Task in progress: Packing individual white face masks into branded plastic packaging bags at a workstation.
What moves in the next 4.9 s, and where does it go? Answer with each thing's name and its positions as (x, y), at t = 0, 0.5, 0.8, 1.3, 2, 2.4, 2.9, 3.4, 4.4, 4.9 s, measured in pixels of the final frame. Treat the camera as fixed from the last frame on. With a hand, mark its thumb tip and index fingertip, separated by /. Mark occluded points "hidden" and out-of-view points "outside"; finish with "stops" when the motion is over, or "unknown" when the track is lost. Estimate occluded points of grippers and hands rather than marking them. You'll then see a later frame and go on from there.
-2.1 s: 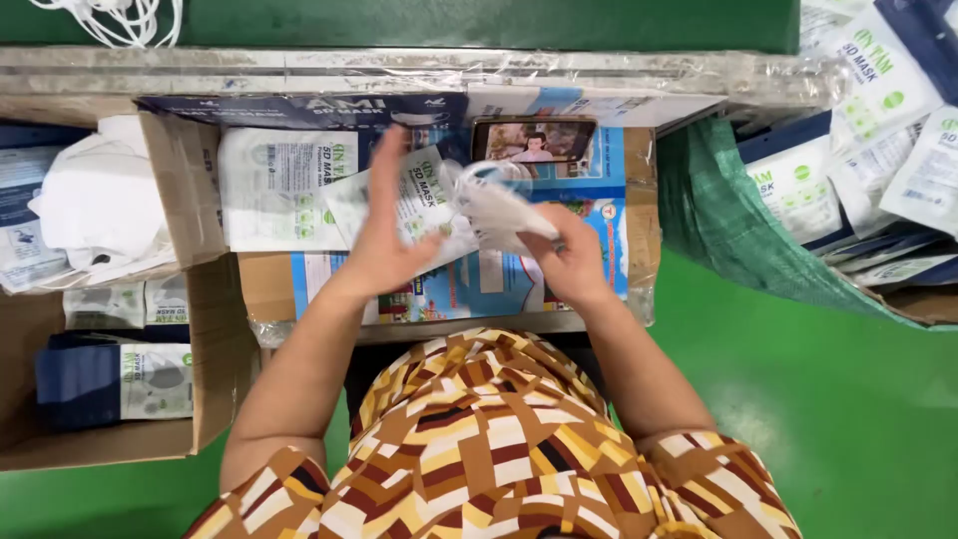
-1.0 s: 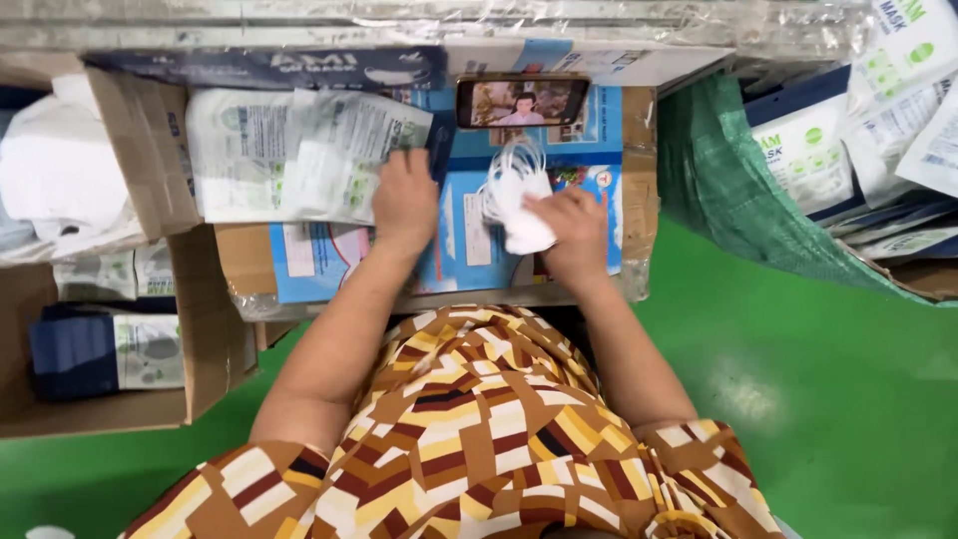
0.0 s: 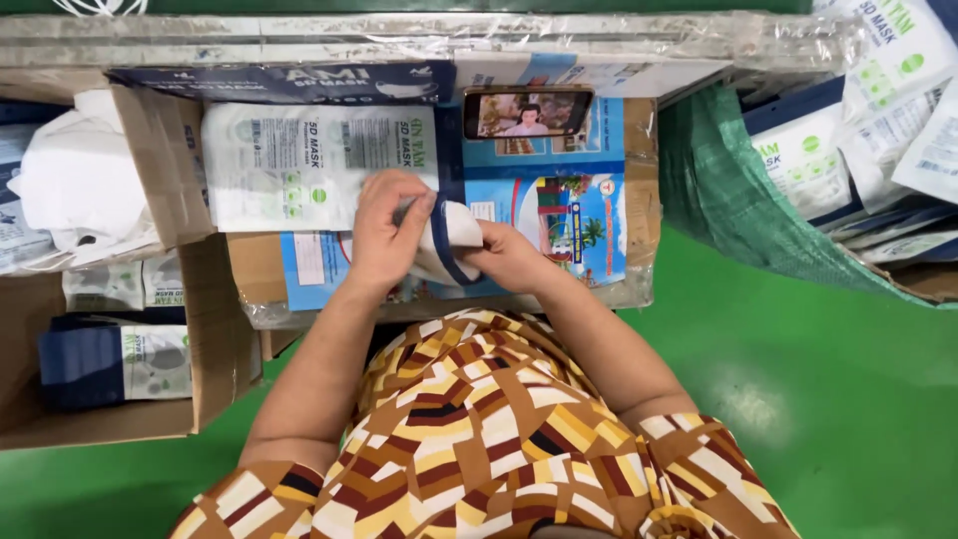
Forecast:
white and navy mask bag: (427, 244) (434, 277) (460, 269) (889, 115) hidden hidden hidden hidden hidden hidden
white and navy mask bag: (386, 147) (386, 147) (386, 147) (386, 147) (386, 147) (386, 147) (319, 187) (303, 180) (310, 187) (310, 187)
stack of white masks: hidden hidden hidden hidden (23, 220) (23, 220) (61, 175) (71, 203) (422, 268) (410, 236)
left hand: (431, 202)/(425, 198) (431, 232)/(428, 219) (447, 243)/(446, 235) (541, 216)/(533, 204) (350, 192)/(361, 194) (89, 183)/(47, 172) (134, 176)/(37, 135) (129, 183)/(74, 156) (422, 282)/(406, 218) (419, 261)/(388, 220)
right hand: (459, 257)/(446, 241) (447, 253)/(449, 219) (477, 255)/(472, 244) (652, 199)/(641, 188) (570, 239)/(579, 236) (619, 288)/(627, 281) (390, 249)/(370, 195) (340, 244)/(322, 192) (482, 240)/(468, 212) (461, 277)/(481, 237)

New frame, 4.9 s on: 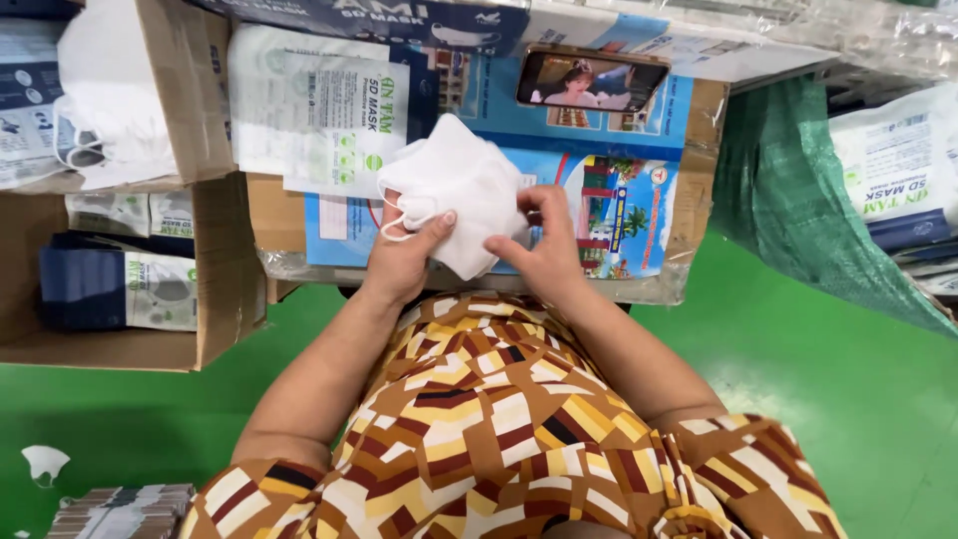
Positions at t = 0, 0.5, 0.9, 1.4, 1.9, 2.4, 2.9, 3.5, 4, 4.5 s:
stack of white masks: (454, 192) (451, 192) (448, 198) (460, 215) (467, 219) (448, 210) (455, 229) (474, 221) (506, 229) (511, 182)
left hand: (449, 219)/(419, 171) (453, 220)/(444, 190) (451, 225)/(444, 196) (375, 199)/(462, 202) (461, 227)/(472, 212) (418, 191)/(447, 174) (441, 208)/(454, 195) (451, 211)/(479, 164) (301, 157)/(283, 109) (136, 69)/(66, 34)
right hand: (490, 242)/(517, 203) (489, 224)/(496, 206) (481, 234)/(492, 225) (484, 262)/(506, 251) (510, 254)/(486, 239) (504, 236)/(509, 216) (498, 234)/(489, 220) (483, 235)/(478, 195) (541, 228)/(534, 219) (545, 172)/(542, 172)

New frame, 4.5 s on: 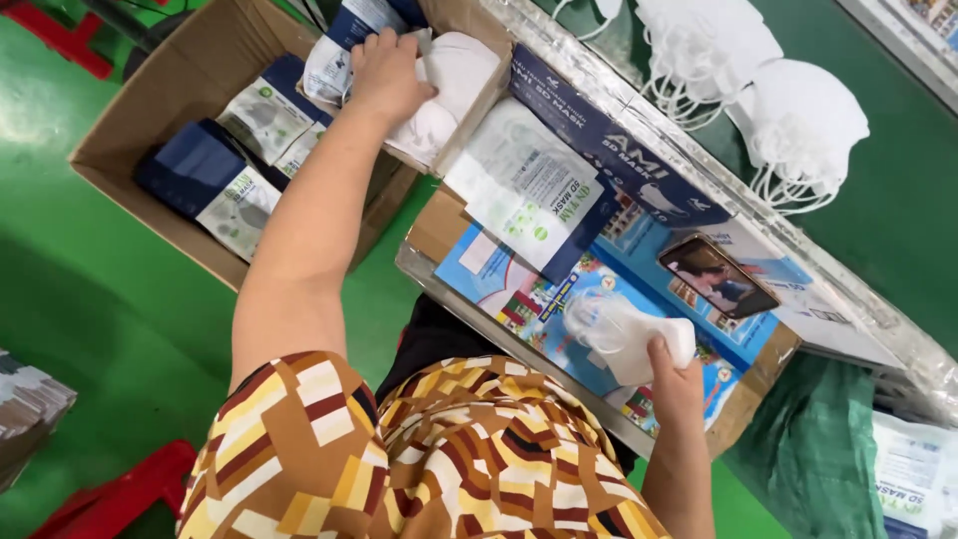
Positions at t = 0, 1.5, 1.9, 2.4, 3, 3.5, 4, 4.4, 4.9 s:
white and navy mask bag: (542, 202) (542, 202) (542, 202) (542, 202) (542, 202) (542, 202) (540, 189) (540, 189) (611, 246)
stack of white masks: (632, 332) (585, 321) (588, 320) (588, 320) (601, 297) (607, 313) (626, 369) (640, 316) (635, 309)
single white mask: (431, 97) (451, 69) (433, 39) (424, 60) hidden hidden hidden hidden hidden
left hand: (433, 93)/(414, 49) (445, 36)/(453, 1) (413, 69)/(405, 48) (422, 84)/(412, 58) (587, 330)/(631, 262) (584, 301)/(638, 274) (569, 240)/(576, 214) (571, 222)/(566, 215) (599, 312)/(591, 306)
right hand: (654, 341)/(646, 338) (600, 346)/(607, 329) (600, 340)/(603, 327) (598, 339)/(603, 325) (592, 332)/(613, 306) (584, 335)/(623, 295) (644, 397)/(634, 363) (638, 349)/(649, 319) (620, 302)/(630, 305)

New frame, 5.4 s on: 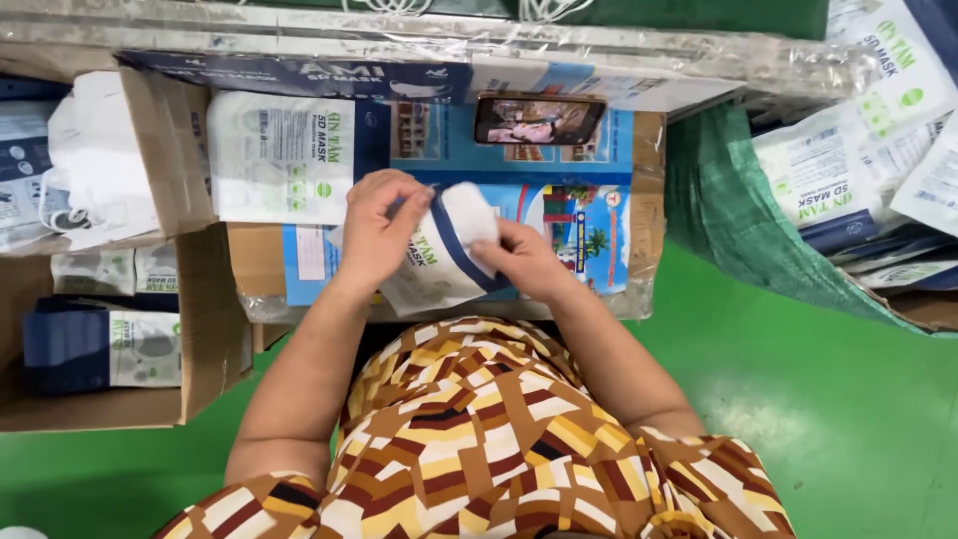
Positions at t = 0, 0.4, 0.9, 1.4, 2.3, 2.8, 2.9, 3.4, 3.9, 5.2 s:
white and navy mask bag: (427, 262) (454, 259) (735, 135) outside hidden hidden hidden hidden hidden hidden
stack of white masks: outside outside outside outside (493, 234) (548, 208) (510, 205) (499, 210) (487, 205) hidden
white and navy mask bag: (296, 157) (296, 157) (296, 157) (296, 157) (296, 157) (290, 158) (288, 148) (420, 177) (451, 251) hidden
left hand: (429, 195)/(423, 200) (467, 227)/(456, 211) (569, 83)/(568, 28) outside (485, 262)/(509, 209) (361, 170)/(351, 145) (352, 158)/(338, 143) (453, 228)/(441, 228) (452, 201)/(447, 195) unknown
right hand: (476, 250)/(463, 236) (486, 242)/(490, 206) (746, 212)/(737, 184) (649, 235)/(644, 216) (479, 250)/(486, 218) (545, 223)/(545, 203) (528, 228)/(524, 203) (475, 212)/(486, 202) (484, 252)/(477, 233) (655, 225)/(649, 208)

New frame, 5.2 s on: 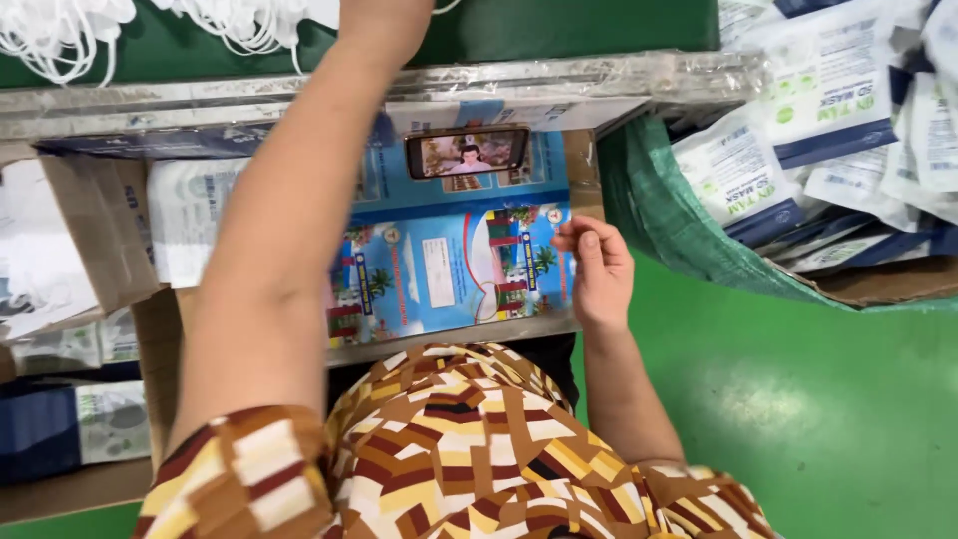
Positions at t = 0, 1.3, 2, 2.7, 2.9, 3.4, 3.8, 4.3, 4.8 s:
white and navy mask bag: (195, 220) (208, 231) (346, 260) (388, 306) (408, 304) (712, 185) stops
stack of white masks: (247, 21) (247, 21) (247, 21) (247, 21) (247, 21) (247, 21) (352, 157) (435, 264) (439, 323)
right hand: (588, 238)/(581, 222) (470, 259)/(458, 233) (428, 286)/(421, 277) (422, 294)/(418, 271) (431, 283)/(427, 276) (605, 237)/(591, 209) (536, 239)/(524, 227) (457, 273)/(455, 246) (457, 314)/(448, 295)

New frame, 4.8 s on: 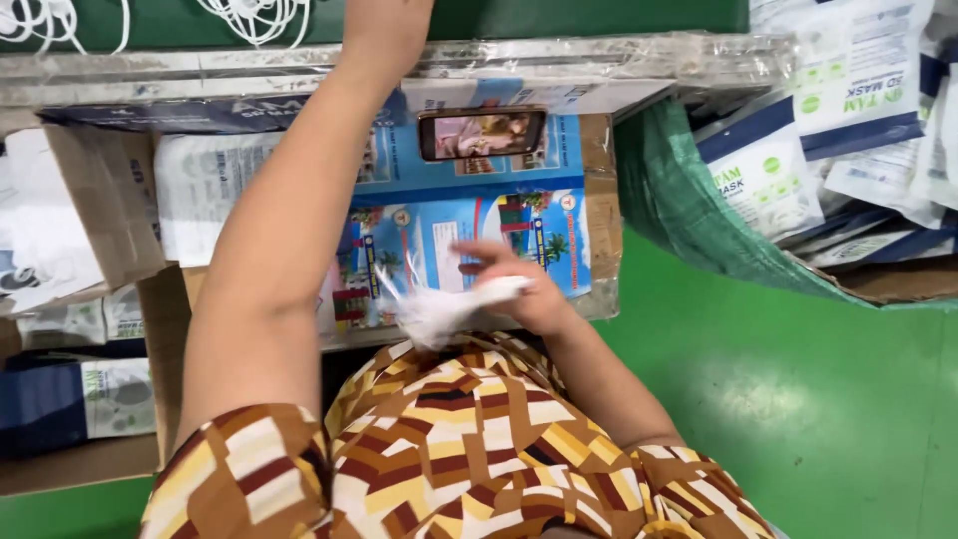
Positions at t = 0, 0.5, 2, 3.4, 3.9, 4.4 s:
stack of white masks: (457, 304) (430, 237) (446, 227) hidden hidden hidden
white and navy mask bag: (217, 198) (217, 198) (325, 223) (637, 150) hidden hidden
stack of white masks: (257, 18) hidden hidden hidden (445, 63) (399, 238)
right hand: (475, 296)/(467, 276) (448, 258)/(458, 206) (435, 246)/(440, 226) (671, 205)/(662, 175) (558, 214)/(568, 179) (410, 262)/(418, 210)

